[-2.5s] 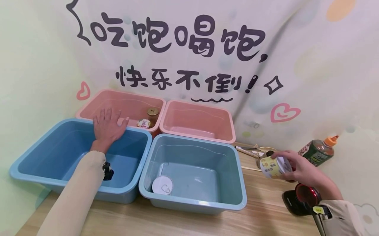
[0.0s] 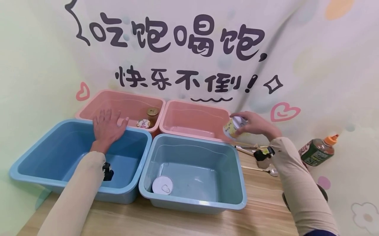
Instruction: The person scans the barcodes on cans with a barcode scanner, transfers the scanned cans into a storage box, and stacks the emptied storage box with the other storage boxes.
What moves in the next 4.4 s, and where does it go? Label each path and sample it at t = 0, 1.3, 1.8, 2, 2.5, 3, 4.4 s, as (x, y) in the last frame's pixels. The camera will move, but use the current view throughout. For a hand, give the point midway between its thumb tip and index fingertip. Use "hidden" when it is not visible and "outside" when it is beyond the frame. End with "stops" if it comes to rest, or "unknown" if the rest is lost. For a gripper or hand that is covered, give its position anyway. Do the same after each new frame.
yellow-labeled can: (235, 127) (200, 132) (195, 132) (195, 132) hidden hidden hidden
right hand: (232, 125) (197, 133) (191, 134) (190, 134) (190, 135) (189, 127) (172, 154)

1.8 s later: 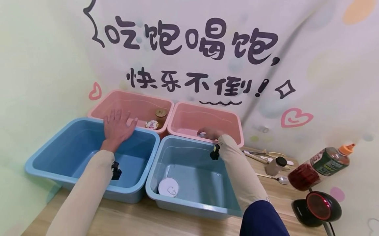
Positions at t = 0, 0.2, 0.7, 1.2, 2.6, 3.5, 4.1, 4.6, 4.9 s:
green-labeled can: (168, 188) (168, 188) (168, 188) (168, 188) (168, 188) (168, 188) (170, 186) (175, 182) (173, 183)
right hand: (199, 136) (198, 136) (198, 137) (197, 129) (180, 155) (170, 185) (170, 187) (174, 183) (166, 184)

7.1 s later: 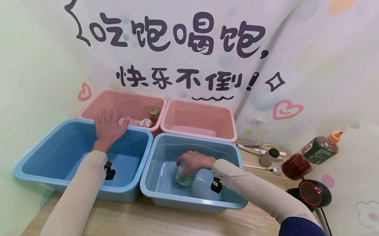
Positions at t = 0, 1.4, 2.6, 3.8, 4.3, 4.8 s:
green-labeled can: (185, 174) (226, 156) (283, 168) (295, 183) (286, 167) (262, 139)
right hand: (179, 171) (222, 155) (280, 168) (291, 182) (282, 167) (258, 139)

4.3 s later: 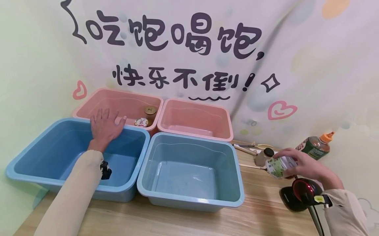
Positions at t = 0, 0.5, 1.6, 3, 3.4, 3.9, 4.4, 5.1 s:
green-labeled can: (280, 166) (258, 139) (215, 128) (208, 133) hidden hidden hidden hidden
right hand: (277, 166) (254, 139) (211, 127) (204, 136) (205, 133) (205, 128) (216, 125) (231, 142)

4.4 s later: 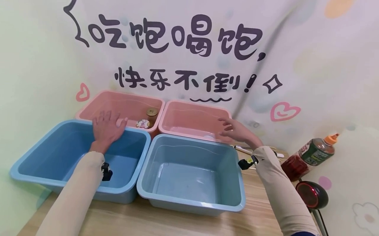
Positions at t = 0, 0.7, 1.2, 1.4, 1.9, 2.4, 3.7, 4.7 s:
light blue storage box: (192, 175) (192, 175) (192, 175) (192, 175) (192, 175) (195, 176) (199, 176) (201, 176)
left hand: (122, 115) (122, 115) (122, 115) (122, 115) (122, 115) (122, 116) (135, 110) (167, 152)
right hand: (217, 127) (232, 144) (233, 162) (232, 164) (233, 165) (236, 165) (240, 166) (242, 166)

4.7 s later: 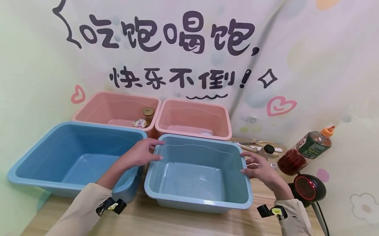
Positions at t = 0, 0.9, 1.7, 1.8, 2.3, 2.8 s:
light blue storage box: (198, 174) (199, 174) (202, 172) (202, 169) (196, 156) (181, 141)
left hand: (163, 151) (161, 154) (160, 147) (158, 143) (150, 127) (134, 110)
right hand: (239, 162) (239, 162) (250, 160) (253, 158) (257, 145) (247, 127)

